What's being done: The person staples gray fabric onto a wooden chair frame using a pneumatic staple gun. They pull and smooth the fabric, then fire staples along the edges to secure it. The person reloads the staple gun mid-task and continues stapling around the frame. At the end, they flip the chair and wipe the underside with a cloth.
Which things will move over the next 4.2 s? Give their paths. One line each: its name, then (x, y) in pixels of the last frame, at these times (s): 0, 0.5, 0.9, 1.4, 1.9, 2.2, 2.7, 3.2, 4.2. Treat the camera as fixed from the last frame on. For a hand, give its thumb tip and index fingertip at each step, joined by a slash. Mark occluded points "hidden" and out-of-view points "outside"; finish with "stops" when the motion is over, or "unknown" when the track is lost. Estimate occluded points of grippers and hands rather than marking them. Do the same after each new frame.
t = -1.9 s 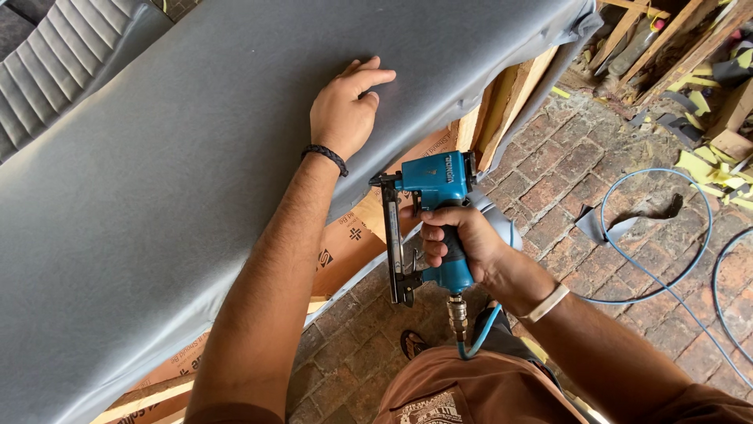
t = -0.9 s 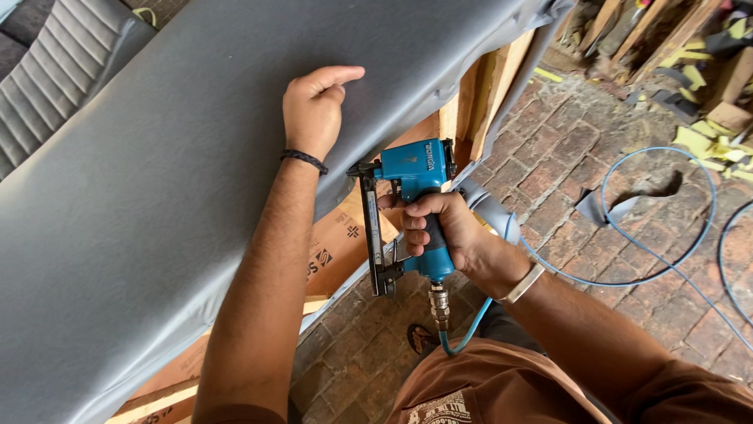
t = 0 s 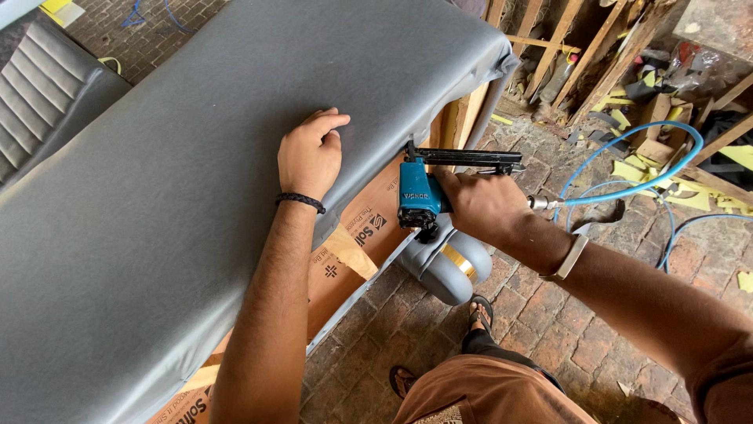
blue pneumatic staple gun: (445, 186) (432, 220) (400, 227) (395, 245) (533, 206) (534, 132) (498, 86) (502, 99) (503, 139)
gray upholstery fabric: (218, 188) (218, 188) (218, 188) (218, 188) (218, 188) (218, 153) (218, 140) (225, 140) (237, 128)
left hand: (332, 130)/(345, 118) (324, 127)/(343, 119) (316, 131)/(340, 117) (306, 121)/(321, 104) (421, 129)/(402, 78) (468, 81)/(477, 50) (485, 84)/(471, 76) (471, 85)/(473, 80) (456, 112)/(464, 66)
right hand: (449, 194)/(434, 157) (438, 203)/(417, 203) (415, 216)/(404, 215) (398, 234)/(385, 238) (546, 196)/(521, 188) (512, 137)/(521, 130) (476, 106)/(488, 95) (471, 114)/(480, 107) (491, 152)/(486, 136)

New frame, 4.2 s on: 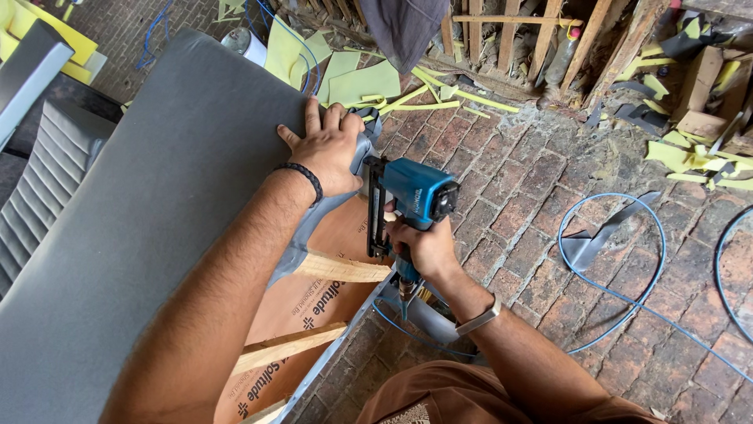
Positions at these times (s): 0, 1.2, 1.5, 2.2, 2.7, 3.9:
blue pneumatic staple gun: (409, 210) (442, 238) (428, 234) (431, 235) (419, 223) (409, 211)
gray upholstery fabric: (159, 212) (168, 208) (167, 196) (173, 205) (173, 206) (283, 182)
left hand: (354, 185)/(358, 129) (396, 191)/(382, 212) (395, 190)/(382, 204) (389, 191)/(376, 209) (372, 195)/(360, 201) (361, 207)/(355, 225)
right hand: (395, 228)/(391, 208) (438, 226)/(429, 227) (423, 231)/(416, 229) (425, 234)/(414, 226) (408, 225)/(401, 220) (402, 225)/(392, 212)

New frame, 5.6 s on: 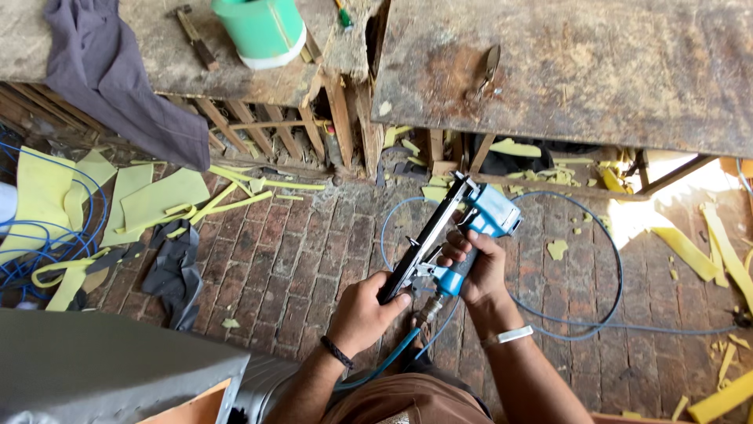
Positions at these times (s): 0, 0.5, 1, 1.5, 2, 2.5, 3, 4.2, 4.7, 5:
blue pneumatic staple gun: (459, 233) (437, 170) (353, 94) (344, 81) (332, 67) (313, 70) (319, 65) (272, 141) (221, 301) (193, 418)
strip of metal staples: hidden hidden hidden hidden outside outside (279, 23) hidden hidden hidden
left hand: (405, 298)/(399, 294) (378, 216)/(373, 215) (266, 96)/(271, 96) (271, 29)/(270, 35) outside outside (259, 24)/(258, 24) (272, 193)/(254, 187) (195, 395)/(195, 373) outside
right hand: (472, 235)/(456, 219) (437, 167)/(438, 173) (358, 85)/(360, 79) (344, 75)/(350, 77) (331, 60)/(335, 64) (310, 64)/(315, 67) (318, 62)/(321, 63) (284, 138)/(279, 143) (228, 291)/(229, 294) (191, 418)/outside

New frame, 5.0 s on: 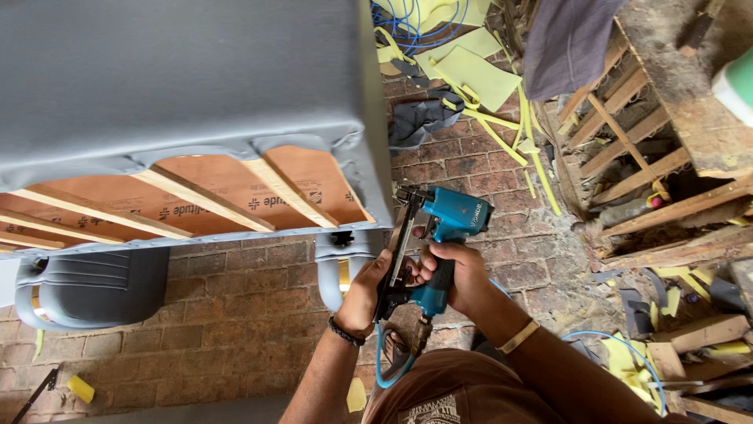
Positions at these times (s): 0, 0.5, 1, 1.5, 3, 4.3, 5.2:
blue pneumatic staple gun: (433, 241) (389, 200) (393, 192) (361, 240) (31, 109) outside outside
gray upholstery fabric: (188, 77) (188, 77) (188, 77) (188, 77) (188, 77) outside outside
left hand: (384, 248)/(411, 261) (361, 255)/(370, 252) (344, 266)/(354, 266) (331, 272)/(341, 268) (79, 302)/(89, 297) outside outside
right hand: (435, 243)/(416, 234) (388, 212)/(393, 189) (404, 215)/(407, 190) (370, 262)/(369, 242) (70, 129)/(39, 83) outside outside

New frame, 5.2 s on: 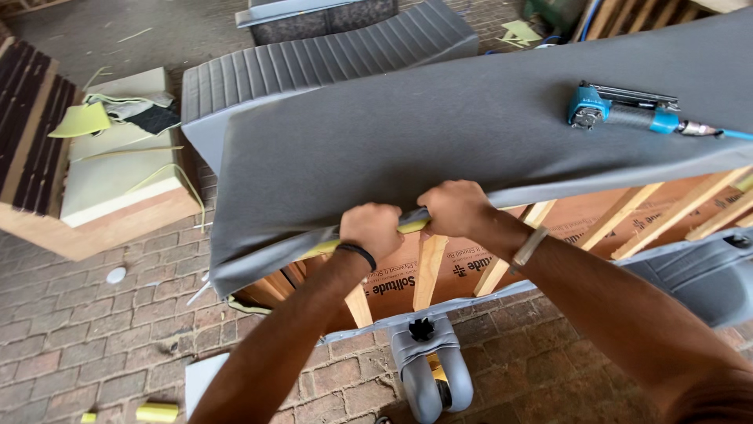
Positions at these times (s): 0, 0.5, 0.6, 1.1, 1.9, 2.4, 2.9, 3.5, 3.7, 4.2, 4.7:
blue pneumatic staple gun: (621, 111) (621, 111) (621, 111) (621, 111) (621, 111) (621, 111) (621, 111) (621, 111) (621, 111) (625, 120) (607, 214)
gray upholstery fabric: (447, 141) (453, 157) (459, 162) (453, 210) (461, 208) (438, 144) (437, 146) (421, 160) (423, 160) (416, 147) (397, 150)
left hand: (400, 235)/(396, 225) (408, 267)/(396, 242) (380, 249)/(371, 223) (280, 108)/(276, 115) (414, 155)/(425, 121) (398, 221)/(394, 216) (403, 225)/(406, 220) (417, 252)/(453, 224) (402, 260)/(445, 248) (399, 257)/(431, 244) (420, 252)/(446, 238)
right hand: (425, 241)/(429, 215) (442, 239)/(446, 234) (442, 242)/(447, 237) (457, 311)/(467, 295) (455, 321)/(452, 282) (432, 238)/(444, 222) (437, 226)/(446, 216) (402, 258)/(413, 266) (413, 272)/(414, 283) (620, 145)/(626, 105) (613, 225)/(590, 193)

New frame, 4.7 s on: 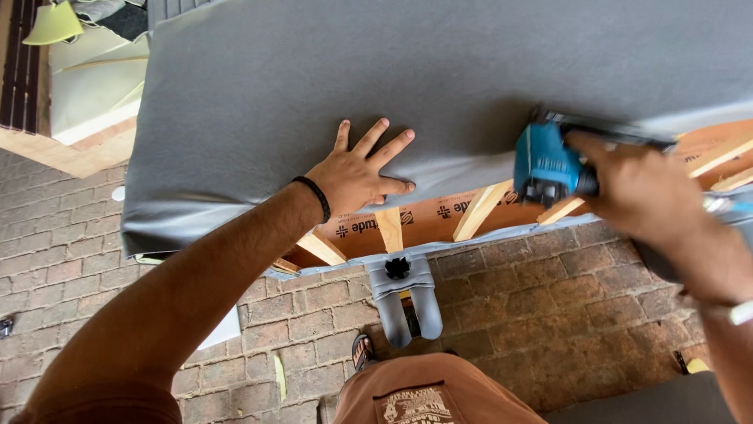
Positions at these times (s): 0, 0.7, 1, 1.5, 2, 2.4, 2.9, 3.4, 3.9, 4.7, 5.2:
blue pneumatic staple gun: (582, 163) (433, 235) (415, 243) (622, 167) (745, 31) (738, 25) (738, 25) (738, 25) (738, 25) outside (636, 201)
gray upholstery fabric: (376, 88) (386, 88) (397, 94) (403, 87) (403, 87) (431, 96) (426, 77) (421, 89) (441, 87) (433, 82) (434, 81)
left hand: (383, 206)/(411, 190) (375, 204)/(411, 186) (374, 184)/(420, 182) (455, 179)/(463, 113) (488, 187)/(483, 121) (550, 166)/(566, 144) (580, 138)/(561, 126) (572, 151)/(561, 129) (600, 151)/(633, 143) (583, 141)/(626, 143) (589, 134)/(627, 143)
right hand: (592, 173)/(571, 136) (441, 251)/(433, 219) (418, 256)/(416, 222) (616, 199)/(626, 146) (680, 55)/(714, 15) (599, 173)/(600, 133) (605, 156)/(611, 125) (608, 154)/(614, 157) (655, 154)/(645, 160) (708, 200)/(739, 170) (599, 229)/(607, 214)

